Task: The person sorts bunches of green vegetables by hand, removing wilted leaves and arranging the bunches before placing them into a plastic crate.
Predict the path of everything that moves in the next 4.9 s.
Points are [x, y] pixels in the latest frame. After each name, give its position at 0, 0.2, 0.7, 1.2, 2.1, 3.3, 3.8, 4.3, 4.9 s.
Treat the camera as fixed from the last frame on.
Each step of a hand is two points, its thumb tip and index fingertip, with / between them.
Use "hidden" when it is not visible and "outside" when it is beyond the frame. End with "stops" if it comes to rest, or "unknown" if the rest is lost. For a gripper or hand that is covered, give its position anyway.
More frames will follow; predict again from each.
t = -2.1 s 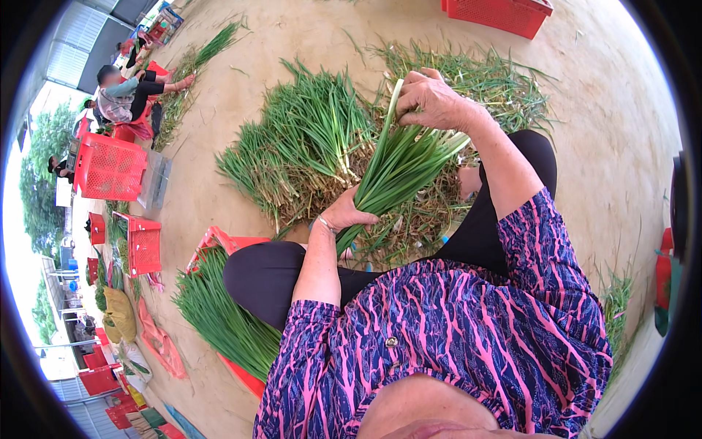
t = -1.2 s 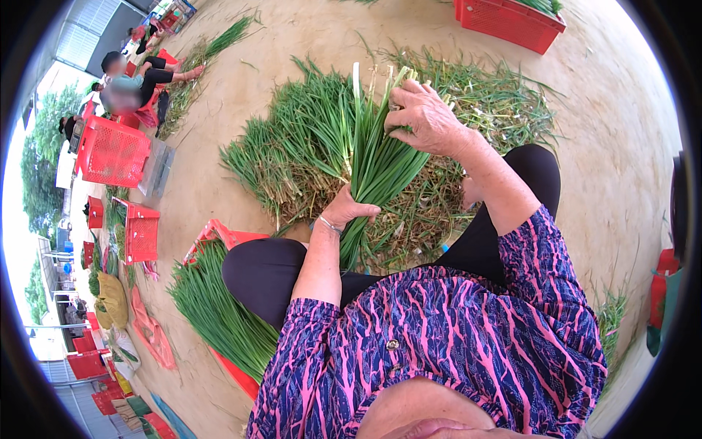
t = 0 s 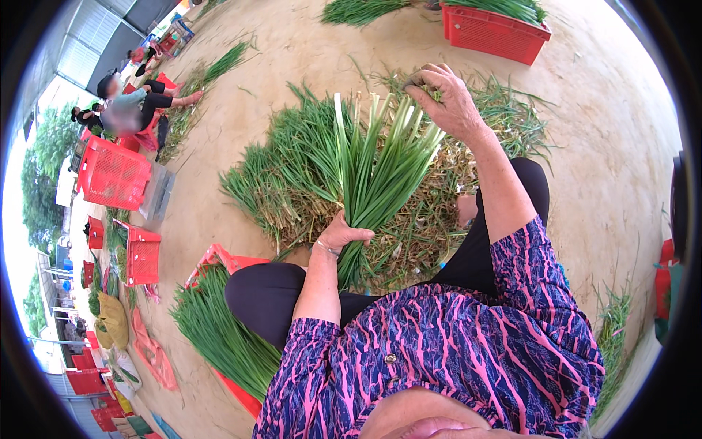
bunch of green onions: [371, 192] [385, 197] [396, 202] [393, 210] [393, 198] [350, 182] [363, 183] [366, 185] [350, 184]
left hand: [374, 234]/[375, 214] [379, 240]/[380, 219] [380, 248]/[383, 220] [375, 254]/[384, 228] [379, 244]/[385, 218] [353, 222]/[371, 203] [362, 232]/[375, 206] [363, 234]/[381, 214] [351, 231]/[371, 215]
right hand: [409, 91]/[411, 84] [401, 112]/[408, 86] [407, 147]/[404, 126] [402, 136]/[403, 133] [439, 84]/[429, 83] [451, 85]/[450, 80] [419, 105]/[414, 89] [462, 64]/[455, 85] [409, 131]/[415, 126]

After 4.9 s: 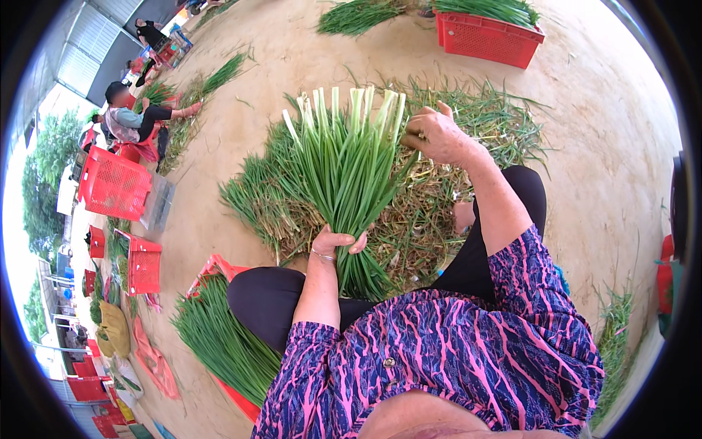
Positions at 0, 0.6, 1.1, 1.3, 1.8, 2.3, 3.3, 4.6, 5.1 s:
bunch of green onions: [349, 192] [381, 202] [378, 196] [374, 192] [336, 174] [381, 172] [362, 183] stops
left hand: [350, 239]/[371, 223] [369, 252]/[378, 228] [373, 247]/[380, 219] [373, 242]/[377, 214] [357, 202]/[356, 189] [388, 213]/[362, 170] [385, 214]/[385, 197] [385, 213]/[380, 195] [376, 210]/[370, 196]
right hand: [406, 139]/[412, 133] [425, 132]/[425, 134] [421, 129]/[423, 135] [423, 120]/[425, 127] [455, 109]/[461, 89] [365, 169]/[369, 162] [380, 167]/[400, 167] [364, 156]/[369, 154] [375, 149]/[383, 149]

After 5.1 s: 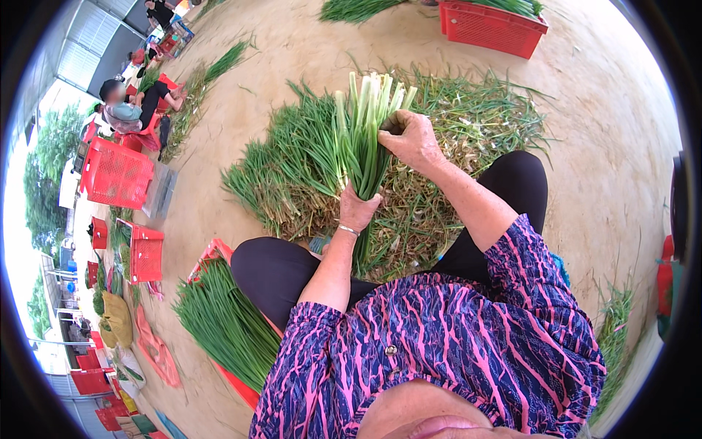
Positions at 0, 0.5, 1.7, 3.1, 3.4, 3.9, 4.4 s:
bunch of green onions: [364, 167] [371, 170] [387, 179] [390, 187] [371, 179] [397, 184] [404, 176]
left hand: [379, 194]/[374, 179] [390, 203]/[384, 185] [392, 222]/[393, 202] [386, 228]/[387, 205] [380, 218]/[387, 199] [402, 220]/[410, 198] [398, 215]/[405, 197]
right hand: [379, 131]/[388, 132] [385, 129]/[387, 136] [404, 103]/[420, 106] [416, 105]/[417, 100] [471, 64]/[470, 62] [408, 100]/[392, 95] [426, 82]/[419, 87]

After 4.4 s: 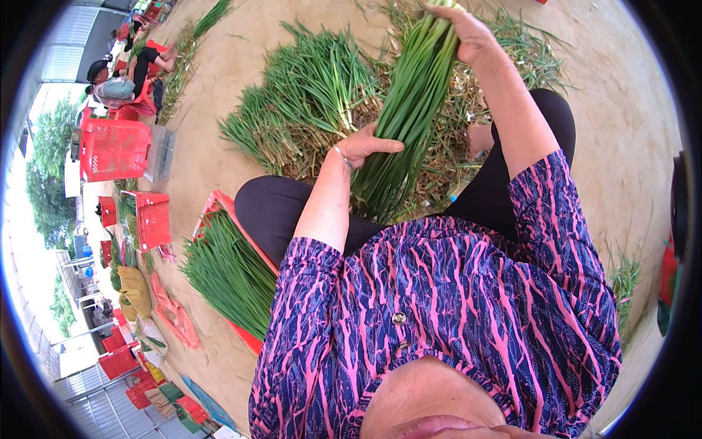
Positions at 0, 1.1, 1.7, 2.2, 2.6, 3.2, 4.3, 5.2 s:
bunch of green onions: [410, 108] [445, 54] [439, 59] [438, 63] [444, 55] [434, 57] [440, 59] [440, 58]
left hand: [404, 151]/[412, 132] [375, 114]/[384, 101] [392, 123]/[397, 107] [372, 100]/[381, 101] [346, 118]/[358, 110] [386, 94]/[382, 87] [353, 102]/[355, 98] [355, 116]/[352, 115]
right hand: [431, 6]/[424, 11] outside outside outside outside outside outside outside

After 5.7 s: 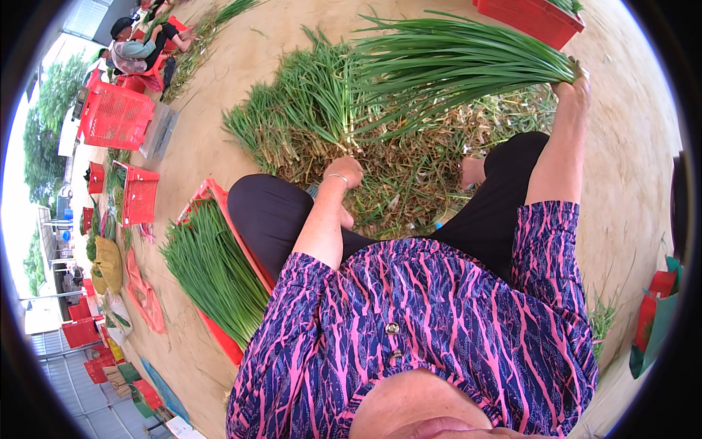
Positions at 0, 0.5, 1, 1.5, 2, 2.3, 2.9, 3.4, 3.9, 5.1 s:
bunch of green onions: [461, 63] [454, 61] [436, 62] [442, 66] [419, 71] [443, 69] [347, 112] [291, 110] [274, 148] [306, 180]
left hand: [357, 174]/[358, 169] [374, 143]/[381, 137] [391, 137]/[390, 128] [401, 138]/[403, 141] [383, 182]/[381, 186] [410, 182]/[409, 184] [326, 123]/[378, 113] [301, 168]/[318, 147] [280, 240]/[287, 211] [290, 276]/[304, 248]
right hand: [578, 62]/[571, 56] [574, 59]/[567, 54] [561, 47]/[553, 42] [552, 41]/[543, 37] [547, 36]/[541, 34] [535, 24]/[530, 22] [373, 207]/[349, 200] [336, 240]/[300, 221] [299, 126]/[297, 130] [309, 155]/[317, 156]

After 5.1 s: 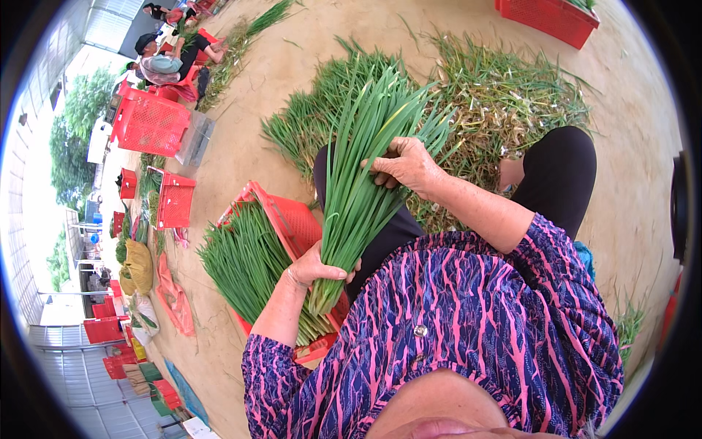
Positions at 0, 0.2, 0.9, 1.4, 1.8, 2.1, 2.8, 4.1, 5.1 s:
yellowed wilted leaf: [384, 128] [384, 128] hidden hidden [397, 120] [399, 129] [420, 148] [498, 58] hidden
right hand: [364, 163]/[371, 164] [365, 162]/[371, 162] [369, 177]/[363, 167] [368, 177]/[365, 170] [361, 180]/[360, 169] [364, 181]/[358, 168] [362, 195]/[361, 194] [496, 85]/[501, 72] [351, 253]/[351, 248]

